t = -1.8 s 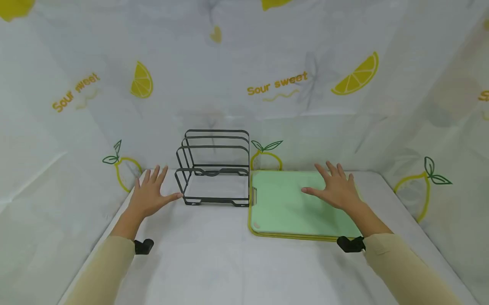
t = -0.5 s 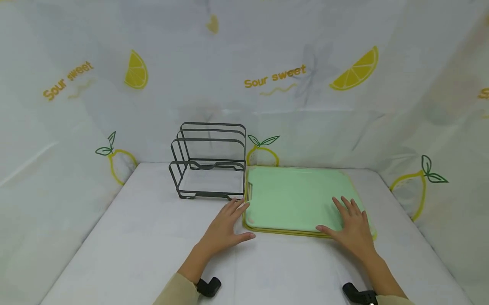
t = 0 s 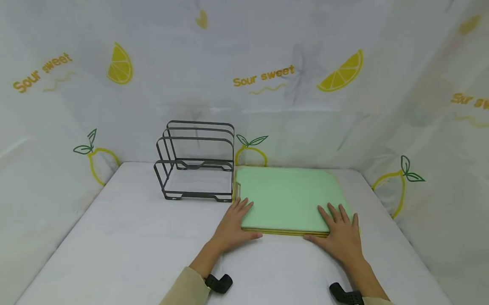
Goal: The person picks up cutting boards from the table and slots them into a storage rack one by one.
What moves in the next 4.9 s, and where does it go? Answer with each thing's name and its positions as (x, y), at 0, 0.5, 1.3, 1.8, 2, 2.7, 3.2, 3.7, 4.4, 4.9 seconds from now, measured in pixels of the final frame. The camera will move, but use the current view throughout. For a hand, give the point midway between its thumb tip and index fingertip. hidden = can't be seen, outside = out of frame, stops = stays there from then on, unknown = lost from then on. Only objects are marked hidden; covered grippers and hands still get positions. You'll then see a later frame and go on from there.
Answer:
right hand: (320, 221) (321, 221) (322, 219) (332, 219) (336, 219) (334, 221) stops

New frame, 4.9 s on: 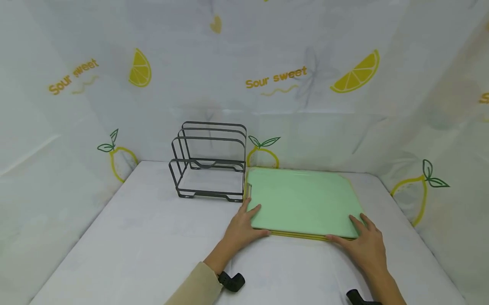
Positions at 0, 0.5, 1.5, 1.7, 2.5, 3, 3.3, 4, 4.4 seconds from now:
right hand: (347, 228) (348, 228) (350, 227) (350, 226) (379, 219) (376, 221) (380, 221) stops

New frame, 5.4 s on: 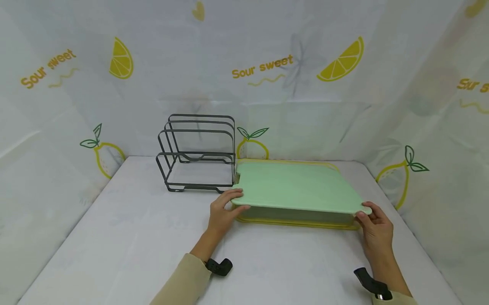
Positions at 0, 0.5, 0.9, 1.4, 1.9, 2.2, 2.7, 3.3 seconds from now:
light green cutting board: (296, 186) (296, 185) (298, 185) (298, 184) (299, 182) (300, 181) (302, 180) (306, 178)
left hand: (252, 202) (251, 201) (252, 200) (252, 196) (251, 188) (252, 184) (252, 180) (251, 174)
right hand: (367, 207) (369, 206) (371, 203) (373, 200) (377, 193) (379, 188) (382, 186) (385, 179)

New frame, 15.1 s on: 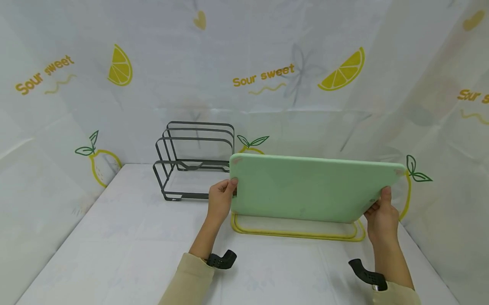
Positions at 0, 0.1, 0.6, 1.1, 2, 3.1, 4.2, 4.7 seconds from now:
light green cutting board: (309, 189) (309, 189) (307, 191) (306, 190) (299, 188) (300, 192) (293, 192) (289, 188)
left hand: (244, 185) (244, 185) (242, 187) (240, 187) (244, 183) (246, 187) (238, 184) (229, 181)
right hand: (383, 190) (383, 189) (383, 188) (382, 189) (369, 192) (367, 192) (362, 195) (359, 188)

